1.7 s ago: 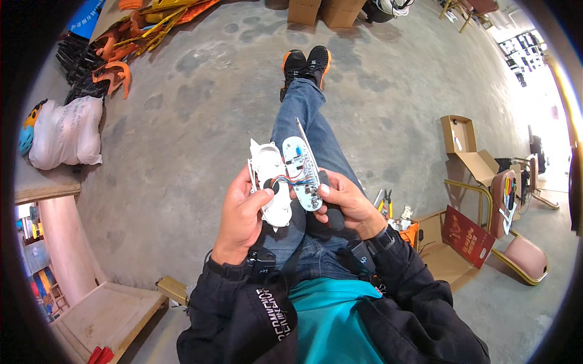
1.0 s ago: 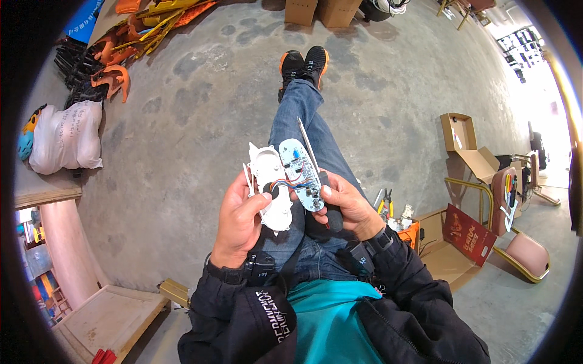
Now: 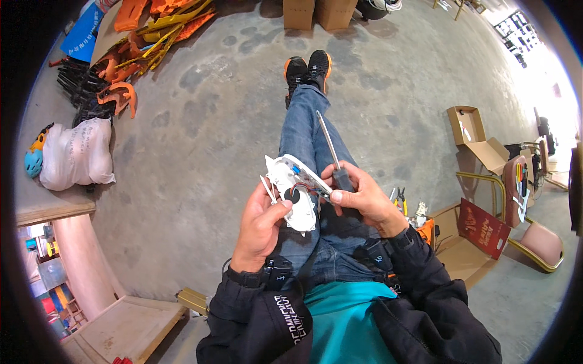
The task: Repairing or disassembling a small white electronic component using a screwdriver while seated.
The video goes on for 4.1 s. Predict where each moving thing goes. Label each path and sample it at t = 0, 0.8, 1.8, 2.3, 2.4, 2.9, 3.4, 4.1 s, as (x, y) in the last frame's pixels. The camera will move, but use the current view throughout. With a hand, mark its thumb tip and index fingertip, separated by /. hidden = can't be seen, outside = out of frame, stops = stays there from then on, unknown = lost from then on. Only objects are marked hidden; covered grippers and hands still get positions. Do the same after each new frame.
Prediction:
white oval circuit board: (308, 175) (326, 190) (268, 190) (284, 192) (284, 193) (287, 195) (292, 192) (299, 190)
white plastic housing: (291, 196) (321, 202) (301, 191) (317, 196) (318, 195) (323, 195) (323, 196) (327, 191)
screwdriver with black and red handle: (340, 170) (339, 161) (346, 160) (338, 161) (340, 161) (344, 155) (343, 157) (348, 161)
left hand: (288, 202)/(288, 173) (313, 205)/(315, 173) (265, 193)/(274, 178) (278, 195)/(291, 179) (279, 195)/(292, 180) (285, 199)/(294, 182) (284, 191)/(296, 179) (285, 186)/(301, 172)
right hand: (331, 193)/(324, 177) (340, 197)/(336, 169) (347, 190)/(345, 165) (333, 180)/(337, 161) (335, 181)/(339, 161) (340, 172)/(346, 153) (338, 175)/(342, 160) (340, 174)/(340, 163)

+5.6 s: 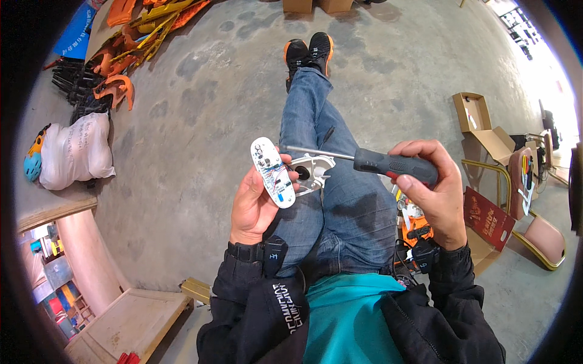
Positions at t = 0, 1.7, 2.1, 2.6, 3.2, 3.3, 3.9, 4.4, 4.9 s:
screwdriver with black and red handle: (363, 159) (362, 161) (360, 162) (359, 164) (359, 164) (359, 164) (358, 163) (357, 166) (353, 168)
right hand: (399, 181)/(401, 154) (410, 158)/(406, 144) (408, 160)/(405, 145) (407, 161)/(404, 147) (405, 162)/(405, 148) (405, 161)/(405, 148) (402, 163)/(403, 148) (399, 166)/(404, 151) (389, 175)/(409, 153)

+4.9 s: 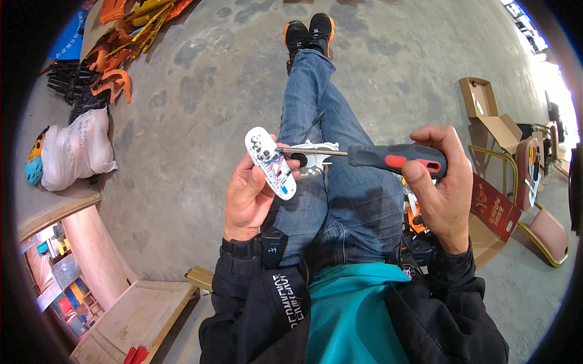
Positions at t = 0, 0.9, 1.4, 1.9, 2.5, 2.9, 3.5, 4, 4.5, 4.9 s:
white oval circuit board: (271, 163) (279, 169) (279, 167) (280, 166) (281, 167) (282, 166) (281, 164) (284, 162) stops
white plastic housing: (311, 158) (318, 166) (319, 168) (317, 167) (317, 169) (316, 169) (313, 169) (316, 167) (324, 165) (322, 167)
screwdriver with black and red handle: (358, 156) (365, 157) (363, 149) (362, 147) (368, 143) (371, 144) (367, 144) (362, 139) (371, 138) (372, 134)
left hand: (257, 172)/(273, 137) (267, 176)/(282, 144) (268, 172)/(282, 143) (269, 170)/(283, 143) (270, 169)/(281, 148) (271, 167)/(282, 146) (270, 162)/(280, 144) (273, 161)/(285, 144) (278, 160)/(293, 140) (272, 161)/(290, 142)
right hand: (399, 164)/(419, 140) (403, 171)/(422, 145) (408, 146)/(412, 128) (399, 155)/(406, 117) (399, 156)/(406, 121) (404, 146)/(402, 118) (400, 144)/(398, 120) (394, 137)/(394, 116) (408, 133)/(406, 113) (419, 131)/(412, 118)

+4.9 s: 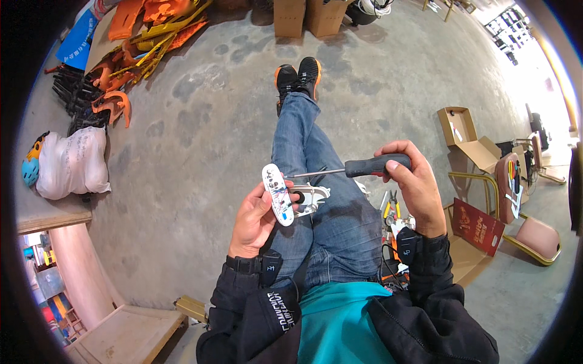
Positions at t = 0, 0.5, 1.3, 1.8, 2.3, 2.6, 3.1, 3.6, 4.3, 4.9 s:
screwdriver with black and red handle: (351, 168) (358, 179) (356, 178) (367, 155) (313, 180) (301, 179) (296, 175) (300, 174) (317, 162) (368, 164)
left hand: (267, 193)/(282, 177) (263, 191)/(278, 175) (270, 197)/(283, 177) (272, 196)/(285, 178) (277, 193)/(288, 179) (282, 195)/(288, 182) (284, 197)/(288, 184) (285, 195)/(289, 182) (276, 190)/(283, 181) (257, 191)/(266, 177)
right hand: (390, 163)/(384, 153) (398, 165)/(390, 156) (392, 164)/(387, 157) (400, 162)/(393, 153) (313, 197)/(319, 191) (303, 198)/(315, 191) (302, 199)/(314, 193) (303, 196)/(314, 192) (314, 182)/(315, 182) (357, 171)/(361, 175)

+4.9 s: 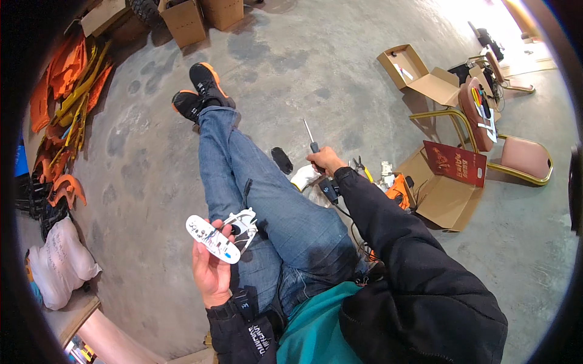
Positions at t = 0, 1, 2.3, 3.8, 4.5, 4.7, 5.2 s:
screwdriver with black and red handle: (314, 146) (317, 141) (314, 195) (298, 235) (293, 228) (287, 223) (279, 215)
right hand: (306, 157)/(311, 160) (309, 151)/(311, 156) (352, 206)/(336, 187) (325, 229)/(320, 223) (319, 208)/(315, 202) (313, 200)/(307, 186) (303, 194)/(293, 180)

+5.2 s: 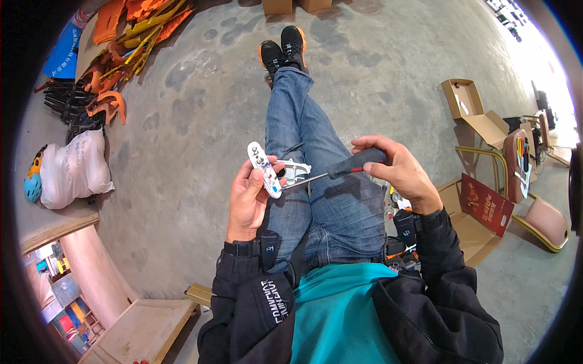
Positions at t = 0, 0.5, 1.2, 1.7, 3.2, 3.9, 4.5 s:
white oval circuit board: (264, 169) (265, 171) (264, 169) (273, 167) (272, 176) (276, 180) (279, 184)
white plastic housing: (294, 173) (295, 174) (292, 173) (297, 173) (302, 181) (308, 187) (313, 192)
screwdriver with black and red handle: (334, 171) (334, 172) (334, 174) (335, 175) (340, 161) (345, 146) (308, 144)
left hand: (258, 170)/(265, 153) (258, 170)/(266, 155) (256, 168)/(264, 155) (270, 165)/(276, 153) (262, 175)/(277, 156) unknown
right hand: (364, 157)/(356, 145) (368, 164)/(360, 147) (361, 157)/(355, 156) (359, 168)/(355, 170) (372, 148)/(360, 152) (375, 146)/(362, 147) (294, 168)/(293, 172)

